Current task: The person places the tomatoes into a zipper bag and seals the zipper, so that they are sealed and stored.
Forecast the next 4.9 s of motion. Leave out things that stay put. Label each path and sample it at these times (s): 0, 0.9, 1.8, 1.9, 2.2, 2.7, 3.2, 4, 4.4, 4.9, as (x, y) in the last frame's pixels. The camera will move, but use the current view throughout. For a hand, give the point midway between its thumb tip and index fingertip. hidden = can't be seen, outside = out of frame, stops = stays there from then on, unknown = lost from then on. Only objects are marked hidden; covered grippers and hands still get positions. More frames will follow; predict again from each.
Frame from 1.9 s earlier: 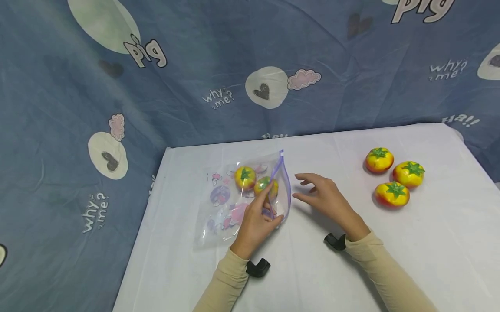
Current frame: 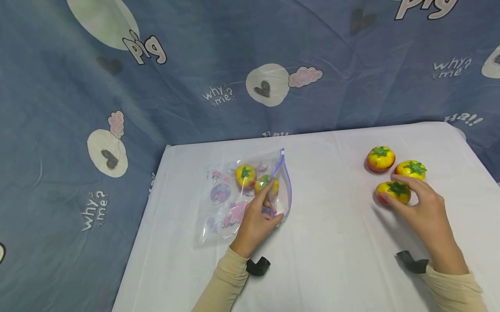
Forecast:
yellow-red tomato: (393, 193) (392, 194) (385, 195) (383, 194) (370, 193) (346, 192) (324, 189) (300, 189) (292, 190) (286, 190)
right hand: (378, 186) (386, 190) (378, 192) (376, 192) (364, 192) (340, 192) (319, 188) (295, 188) (287, 189) (279, 190)

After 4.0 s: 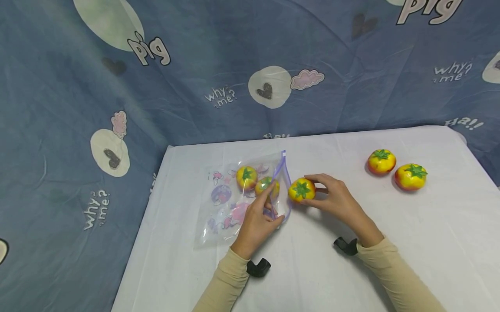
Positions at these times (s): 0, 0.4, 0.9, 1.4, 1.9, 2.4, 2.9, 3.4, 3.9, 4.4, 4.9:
yellow-red tomato: (302, 191) (294, 191) (288, 191) (283, 192) (282, 192) (278, 194) (277, 194) (274, 194) (267, 194) (264, 195) (262, 196)
right hand: (296, 190) (288, 190) (281, 191) (275, 191) (280, 190) (277, 192) (276, 192) (273, 193) stops

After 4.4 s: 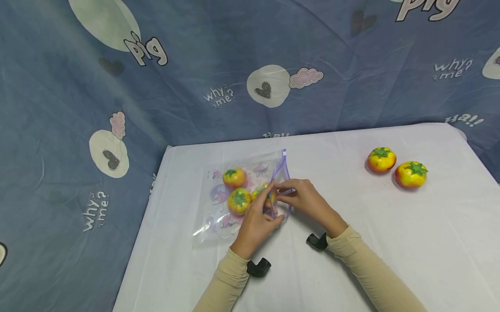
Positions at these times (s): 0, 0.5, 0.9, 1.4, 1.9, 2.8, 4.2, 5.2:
yellow-red tomato: (382, 159) (382, 159) (382, 159) (382, 159) (382, 159) (382, 159) (381, 160) (356, 162)
right hand: (268, 192) (271, 191) (271, 192) (281, 183) (302, 169) (344, 156) (373, 158) (349, 161)

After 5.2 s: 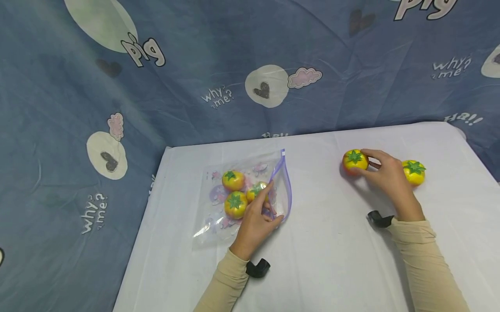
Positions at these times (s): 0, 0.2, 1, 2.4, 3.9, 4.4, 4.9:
yellow-red tomato: (355, 162) (346, 166) (318, 177) (285, 191) (277, 194) (272, 193) (266, 193)
right hand: (348, 161) (339, 164) (312, 178) (280, 191) (275, 192) (270, 192) (266, 192)

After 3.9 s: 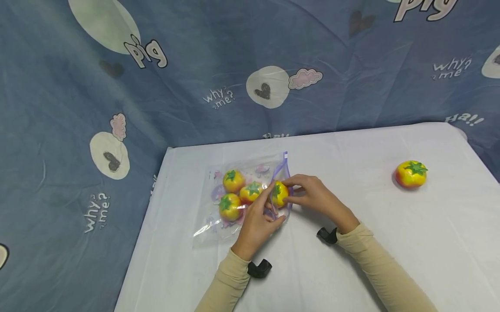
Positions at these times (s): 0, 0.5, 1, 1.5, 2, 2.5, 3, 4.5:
yellow-red tomato: (278, 194) (273, 194) (267, 193) (265, 193) stops
right hand: (276, 192) (270, 192) (267, 192) (266, 192) (265, 194) (269, 191) (282, 187) (344, 174)

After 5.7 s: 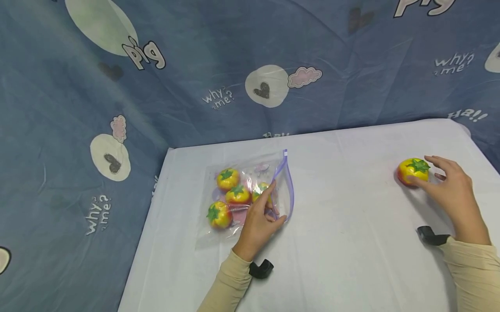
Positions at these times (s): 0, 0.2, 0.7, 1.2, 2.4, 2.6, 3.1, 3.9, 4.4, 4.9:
yellow-red tomato: (413, 172) (413, 172) (411, 171) (391, 172) (340, 186) (335, 187) (323, 188) (297, 192) (286, 193) (280, 192)
right hand: (409, 165) (410, 166) (406, 168) (385, 171) (334, 185) (329, 186) (318, 187) (293, 193) (281, 193) (273, 191)

